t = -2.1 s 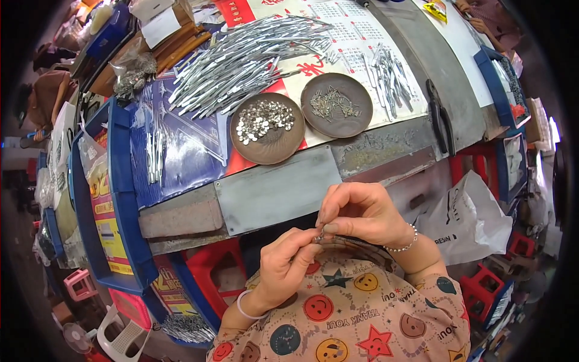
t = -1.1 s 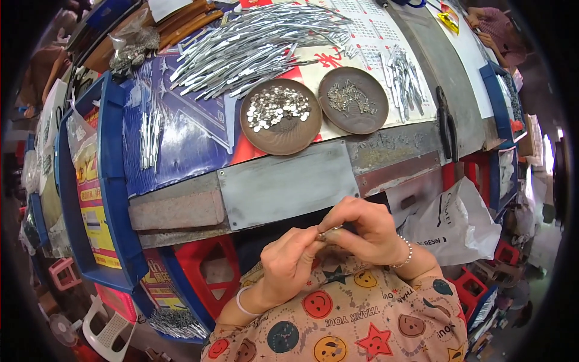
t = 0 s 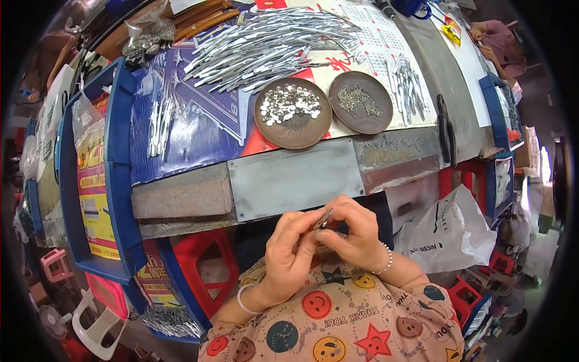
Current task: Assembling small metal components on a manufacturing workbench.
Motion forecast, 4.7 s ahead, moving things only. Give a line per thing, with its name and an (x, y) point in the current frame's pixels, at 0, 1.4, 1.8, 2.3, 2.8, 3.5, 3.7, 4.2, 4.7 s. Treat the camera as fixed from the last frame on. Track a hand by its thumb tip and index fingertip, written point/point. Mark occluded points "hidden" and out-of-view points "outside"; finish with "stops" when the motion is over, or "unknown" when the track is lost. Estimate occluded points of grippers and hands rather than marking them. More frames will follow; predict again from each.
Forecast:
slim silver metal assembly: (323, 220) (256, 185) (164, 109) hidden hidden hidden hidden hidden hidden
slim silver metal rod: hidden hidden hidden hidden hidden (321, 197) (303, 210) (310, 223) (315, 221)
short silver metal piece: hidden hidden hidden hidden hidden hidden hidden (355, 50) (381, 125)
left hand: (314, 231)/(318, 211) (251, 201)/(248, 189) (168, 126)/(161, 117) (163, 132)/(143, 107) (322, 236)/(328, 215) (322, 209)/(324, 183) (307, 219)/(308, 196) (309, 231)/(314, 214) (311, 226)/(321, 213)
right hand: (321, 227)/(326, 215) (344, 209)/(335, 220) (317, 243)/(322, 235) (399, 165)/(401, 159) (376, 64)/(377, 51) (360, 185)/(352, 156) (379, 73)/(377, 66) (367, 67)/(364, 62) (387, 129)/(388, 120)

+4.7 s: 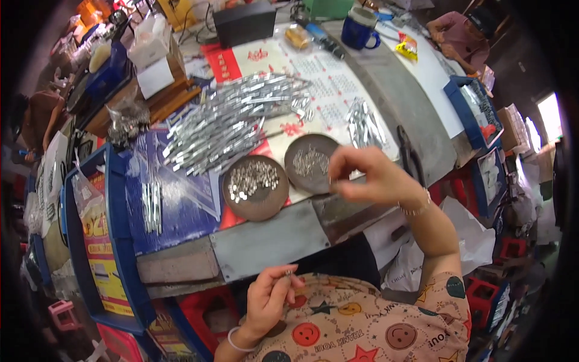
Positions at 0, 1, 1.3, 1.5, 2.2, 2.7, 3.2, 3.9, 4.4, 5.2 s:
slim silver metal rod: (289, 274) (311, 281) (313, 275) (315, 278) (312, 279) (295, 267) (265, 284) (271, 283) (275, 282) (284, 274)
short silver metal piece: (331, 186) (327, 243) (326, 260) (324, 270) (315, 276) (298, 256) (265, 277) (271, 273) (275, 270) (285, 267)
left hand: (286, 279)/(293, 267) (307, 286)/(311, 278) (315, 286)/(318, 280) (314, 284)/(316, 277) (310, 284)/(310, 277) (294, 277)/(293, 260) (263, 292)/(266, 284) (239, 281)/(240, 282) (278, 292)/(275, 277) (291, 291)/(286, 276)
right hand: (337, 187)/(337, 180) (334, 278)/(327, 270) (335, 287)/(330, 277) (326, 276)/(334, 266) (315, 273)/(321, 280) (302, 269)/(302, 262) (292, 284)/(293, 279) (280, 300)/(282, 295) (285, 287)/(285, 280) (288, 273)/(297, 275)

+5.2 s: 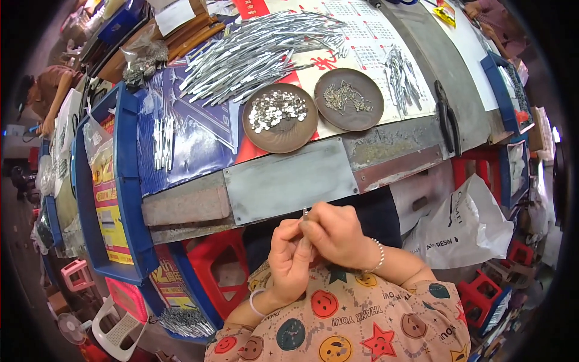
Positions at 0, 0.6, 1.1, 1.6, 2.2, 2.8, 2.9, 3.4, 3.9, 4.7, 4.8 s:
slim silver metal rod: (303, 220) (308, 229) (164, 132) hidden hidden hidden hidden hidden hidden hidden hidden
slim silver metal rod: hidden hidden hidden hidden hidden hidden hidden hidden (311, 195) (308, 220) (313, 222)
left hand: (309, 241)/(305, 222) (295, 236)/(310, 230) (166, 148)/(164, 139) (171, 139)/(154, 118) (176, 138)/(180, 122) (236, 230)/(239, 209) (271, 247)/(278, 231) (292, 246)/(301, 231) (308, 220)/(304, 184) (303, 232)/(308, 210) (306, 235)/(312, 213)
right hand: (309, 218)/(319, 223) (315, 217)/(321, 225) (300, 250)/(298, 246) (320, 252)/(306, 234) (345, 239)/(339, 225) (395, 41)/(394, 41) (387, 40)/(388, 40) (371, 40)/(366, 25) (336, 187)/(325, 167) (358, 68)/(359, 63) (363, 68)/(364, 63)

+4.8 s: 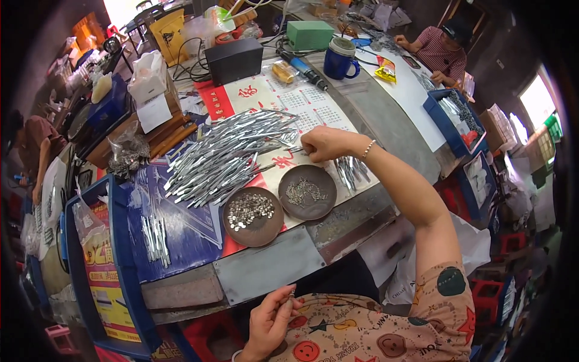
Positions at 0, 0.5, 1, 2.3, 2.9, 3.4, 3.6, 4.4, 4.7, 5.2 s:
slim silver metal rod: (292, 293) (298, 289) (309, 297) (314, 300) (316, 304) (299, 305) (253, 310) hidden hidden (271, 311)
short silver metal piece: (299, 149) (321, 243) (319, 287) (323, 290) (313, 295) (305, 299) (253, 305) hidden hidden (271, 301)
left hand: (289, 304)/(290, 287) (293, 296)/(299, 283) (304, 301)/(311, 296) (309, 304)/(314, 299) (316, 309)/(317, 305) (293, 311)/(295, 308) (252, 315)/(255, 314) (232, 311)/(235, 313) (229, 309)/(233, 312) (274, 320)/(270, 309)
right hand: (315, 156)/(315, 151) (330, 246)/(323, 239) (327, 288)/(322, 283) (322, 299)/(318, 287) (315, 297)/(324, 300) (312, 278)/(317, 298) (308, 287)/(314, 301) (294, 317)/(293, 310) (291, 323)/(293, 316) (282, 316)/(279, 309)

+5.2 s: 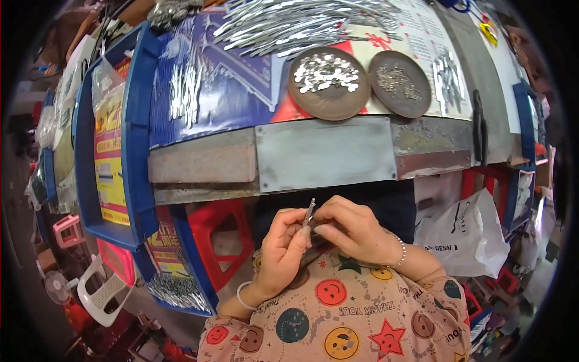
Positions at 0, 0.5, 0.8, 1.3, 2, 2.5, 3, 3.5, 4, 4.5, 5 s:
slim silver metal rod: (308, 217) (332, 219) (345, 232) (349, 232) (355, 234) (359, 231) (345, 220) (342, 214) (334, 224) (328, 220) (204, 73)
short silver metal piece: (312, 205) (335, 203) (350, 220) (355, 220) (367, 219) (367, 219) (353, 208) (347, 202) (340, 212) (336, 207) hidden
left hand: (307, 231)/(307, 214) (331, 234)/(332, 211) (337, 244)/(344, 227) (346, 244)/(349, 229) (348, 232)/(361, 229) (353, 241)/(357, 229) (341, 231)/(342, 220) (338, 231)/(337, 219) (329, 236)/(328, 225) (318, 229)/(323, 219) (196, 91)/(197, 86)
right hand: (320, 229)/(320, 218) (334, 210)/(339, 215) (367, 198)/(358, 224) (359, 214)/(361, 227) (375, 196)/(372, 222) (372, 199)/(371, 223) (356, 186)/(352, 216) (357, 186)/(349, 220) (344, 216)/(340, 233) (345, 204)/(335, 226) (339, 203)/(342, 210)

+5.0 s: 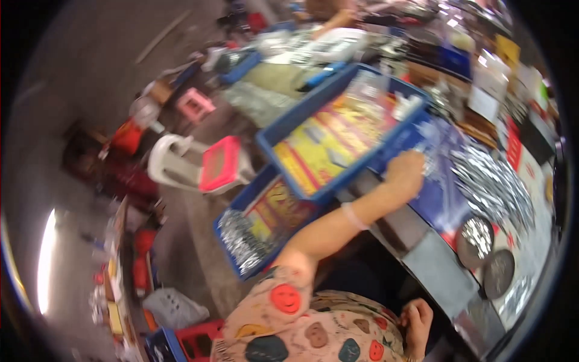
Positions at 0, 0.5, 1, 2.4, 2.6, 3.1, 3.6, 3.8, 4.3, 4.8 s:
left hand: (413, 169)/(415, 166) (414, 218)/(420, 207) (403, 235)/(411, 222) (401, 332)/(404, 330) (415, 323)/(416, 322) (412, 323)/(415, 319) (418, 324)/(427, 322) (453, 313)/(460, 311) (518, 271)/(522, 263) (510, 268)/(518, 256)
right hand: (411, 304)/(407, 310) (407, 297)/(404, 302) (399, 304)/(397, 307) (381, 313)/(382, 307) (384, 303)/(385, 297) (379, 298)/(381, 292) (373, 302)/(374, 303) (370, 304)/(371, 304) (379, 305)/(377, 305) (386, 311)/(384, 309)

